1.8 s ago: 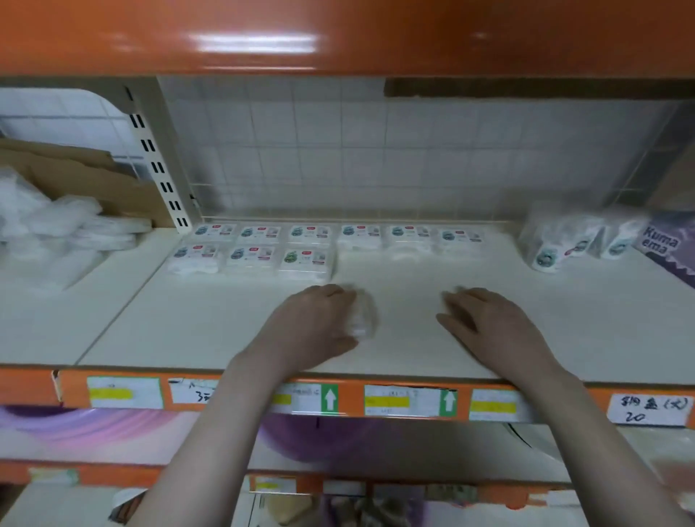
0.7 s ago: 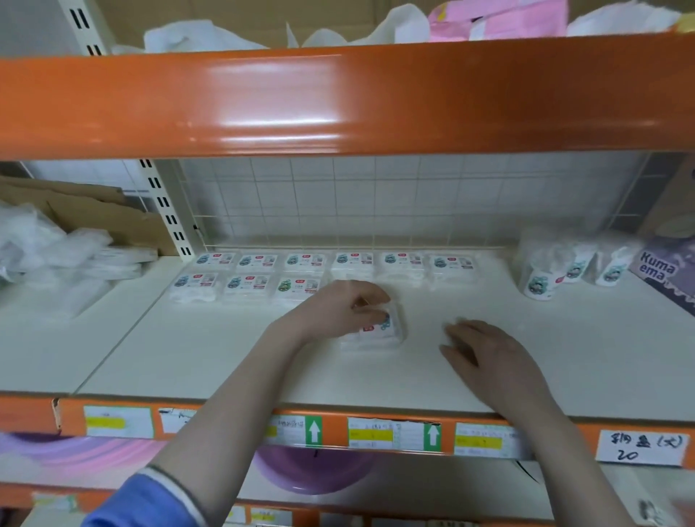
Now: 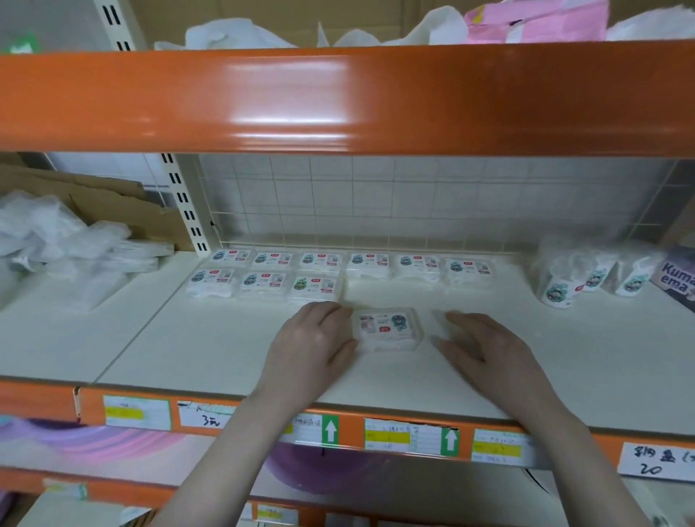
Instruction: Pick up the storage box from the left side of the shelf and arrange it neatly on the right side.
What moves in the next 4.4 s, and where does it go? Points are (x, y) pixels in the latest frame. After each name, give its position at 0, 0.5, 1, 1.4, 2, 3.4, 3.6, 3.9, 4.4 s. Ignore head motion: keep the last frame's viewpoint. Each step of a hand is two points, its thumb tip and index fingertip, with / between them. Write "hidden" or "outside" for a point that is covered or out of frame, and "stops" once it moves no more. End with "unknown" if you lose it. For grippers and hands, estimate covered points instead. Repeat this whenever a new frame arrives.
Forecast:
clear plastic box with label: (387, 328) (383, 330) (384, 334) (391, 335) (388, 340) (365, 289) stops
left hand: (352, 342)/(345, 324) (322, 359)/(302, 342) (322, 351)/(303, 330) (324, 353)/(304, 337) (323, 351)/(305, 329) (311, 347)/(292, 329) (281, 360)/(257, 351) (188, 405)/(164, 369) outside
right hand: (441, 343)/(442, 313) (386, 341)/(380, 306) (371, 359)/(375, 311) (389, 355)/(375, 314) (382, 348)/(373, 313) (360, 293)/(365, 275) (359, 323)/(367, 293) (300, 376)/(309, 336) (89, 420)/(112, 383)

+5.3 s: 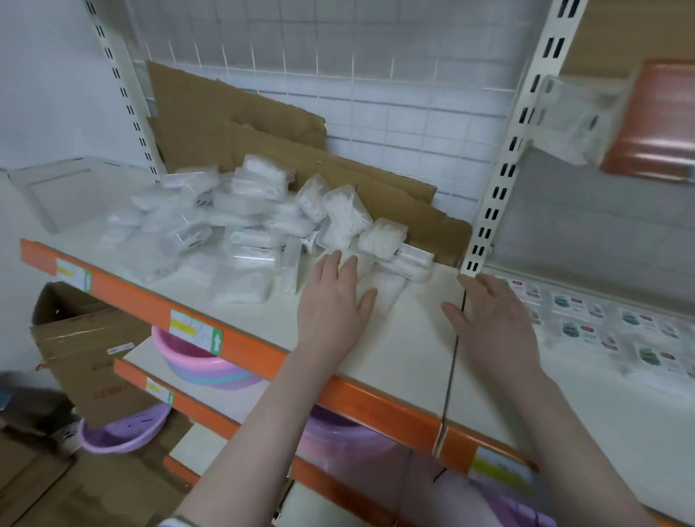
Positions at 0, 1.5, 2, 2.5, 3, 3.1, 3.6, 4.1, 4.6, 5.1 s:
clear plastic box with label: (412, 258) (412, 258) (425, 264) (419, 266) (415, 275) (413, 273) (411, 272) (410, 273) (422, 257) (521, 368)
clear plastic box with label: (382, 239) (360, 269) (348, 287) (349, 287) (346, 290) (345, 290) (343, 287) (345, 289) (340, 293) (384, 329)
left hand: (367, 301)/(348, 272) (341, 304)/(335, 264) (340, 306)/(336, 259) (357, 296)/(340, 256) (356, 296)/(340, 263) (356, 294)/(341, 264) (353, 292)/(339, 264) (352, 293)/(337, 261) (350, 306)/(324, 269) (390, 354)/(371, 297)
right hand: (448, 300)/(462, 272) (437, 267)/(445, 250) (420, 265)/(418, 251) (428, 273)/(409, 247) (425, 287)/(402, 256) (423, 285)/(401, 256) (428, 283)/(389, 254) (425, 285)/(393, 255) (420, 274)/(404, 235) (514, 395)/(510, 325)

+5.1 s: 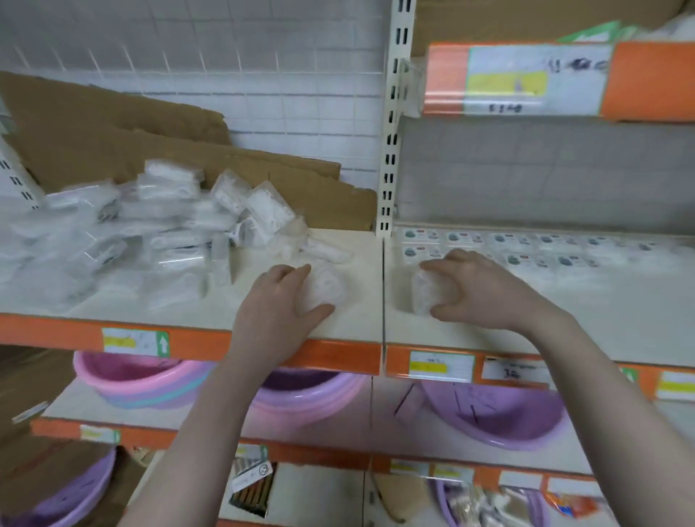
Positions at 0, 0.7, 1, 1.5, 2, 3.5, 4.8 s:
clear plastic box with label: (432, 291) (616, 318) (676, 313) (679, 310) (687, 295) (652, 280) (635, 269)
clear plastic box with label: (321, 288) (497, 302) (592, 309) (601, 312) (613, 308) (608, 311) (632, 321)
left hand: (330, 304)/(304, 264) (507, 318)/(484, 273) (605, 326)/(574, 284) (609, 328)/(592, 287) (646, 321)/(605, 283) (629, 327)/(603, 285) (658, 332)/(640, 292)
right hand: (429, 309)/(417, 259) (608, 334)/(596, 282) (675, 329)/(650, 282) (671, 323)/(647, 289) (677, 310)/(650, 268) (669, 290)/(650, 266) outside

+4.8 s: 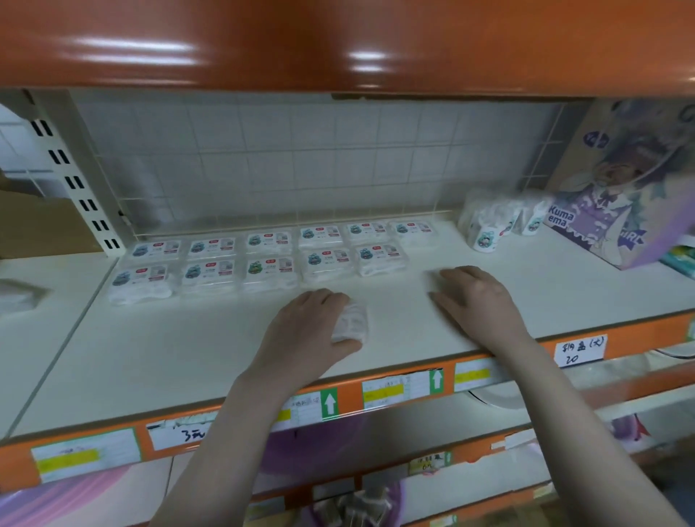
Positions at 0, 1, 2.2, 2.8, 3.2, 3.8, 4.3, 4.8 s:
clear plastic box with label: (347, 324) (459, 312) (464, 304) (464, 304) (465, 302) (437, 258) (429, 252) (431, 250)
left hand: (367, 332)/(358, 288) (472, 333)/(459, 288) (473, 331)/(468, 280) (482, 325)/(453, 286) (481, 315)/(477, 278) (458, 265)/(434, 248) (445, 257)/(426, 242) (439, 260)/(419, 232)
right hand: (436, 298)/(443, 280) (511, 296)/(509, 280) (519, 293)/(510, 274) (515, 294)/(509, 275) (517, 294)/(509, 278) (518, 293)/(510, 276) (517, 291)/(509, 272) (520, 301)/(516, 290)

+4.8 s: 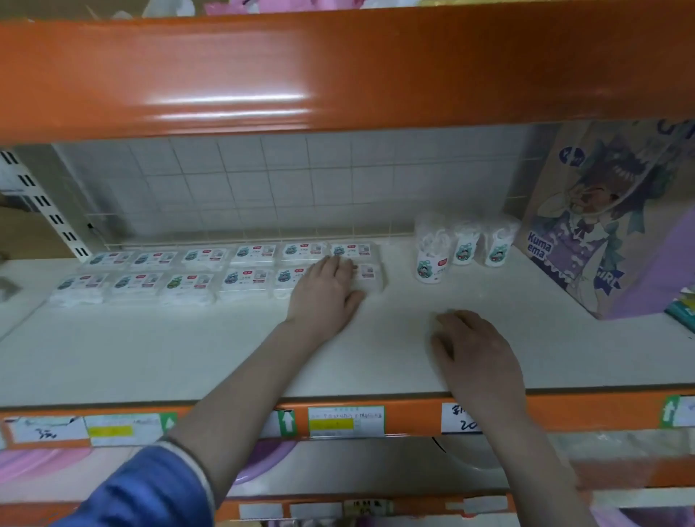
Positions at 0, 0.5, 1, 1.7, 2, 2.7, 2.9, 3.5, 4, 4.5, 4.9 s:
clear plastic box with label: hidden outside outside outside outside outside outside outside outside outside (24, 350)
left hand: (360, 288)/(347, 256) (220, 350)/(193, 319) outside outside outside outside outside outside outside outside outside
right hand: (441, 343)/(441, 330) (309, 357)/(328, 340) outside/(20, 411) outside outside/(5, 288) outside outside outside outside outside (17, 362)/(67, 328)

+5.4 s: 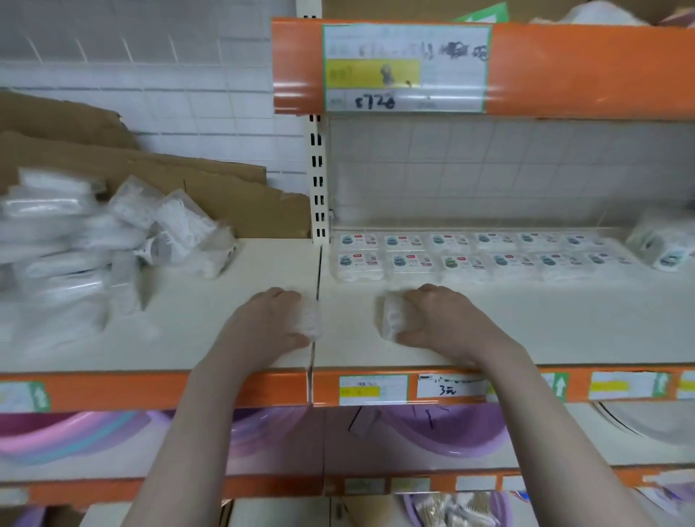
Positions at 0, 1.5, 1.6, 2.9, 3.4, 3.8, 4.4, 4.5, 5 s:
clear plastic box with label: (399, 315) (393, 321) (393, 321) (359, 289) stops
clear plastic box with label: (303, 318) (289, 307) (291, 308) (283, 311) (309, 327) (419, 337) (476, 324) (477, 324) (448, 327)
left hand: (311, 336)/(302, 289) (301, 323)/(294, 281) (300, 323)/(294, 281) (297, 327)/(293, 286) (322, 347)/(317, 306) (431, 357)/(414, 313) (482, 343)/(466, 290) (473, 341)/(457, 285) (369, 358)/(334, 339)
right hand: (391, 332)/(394, 295) (405, 346)/(403, 295) (402, 347)/(398, 296) (379, 305)/(364, 279) (415, 326)/(425, 308) (509, 337)/(514, 318) (542, 335)/(542, 317) (536, 331)/(535, 313) (447, 323)/(443, 291)

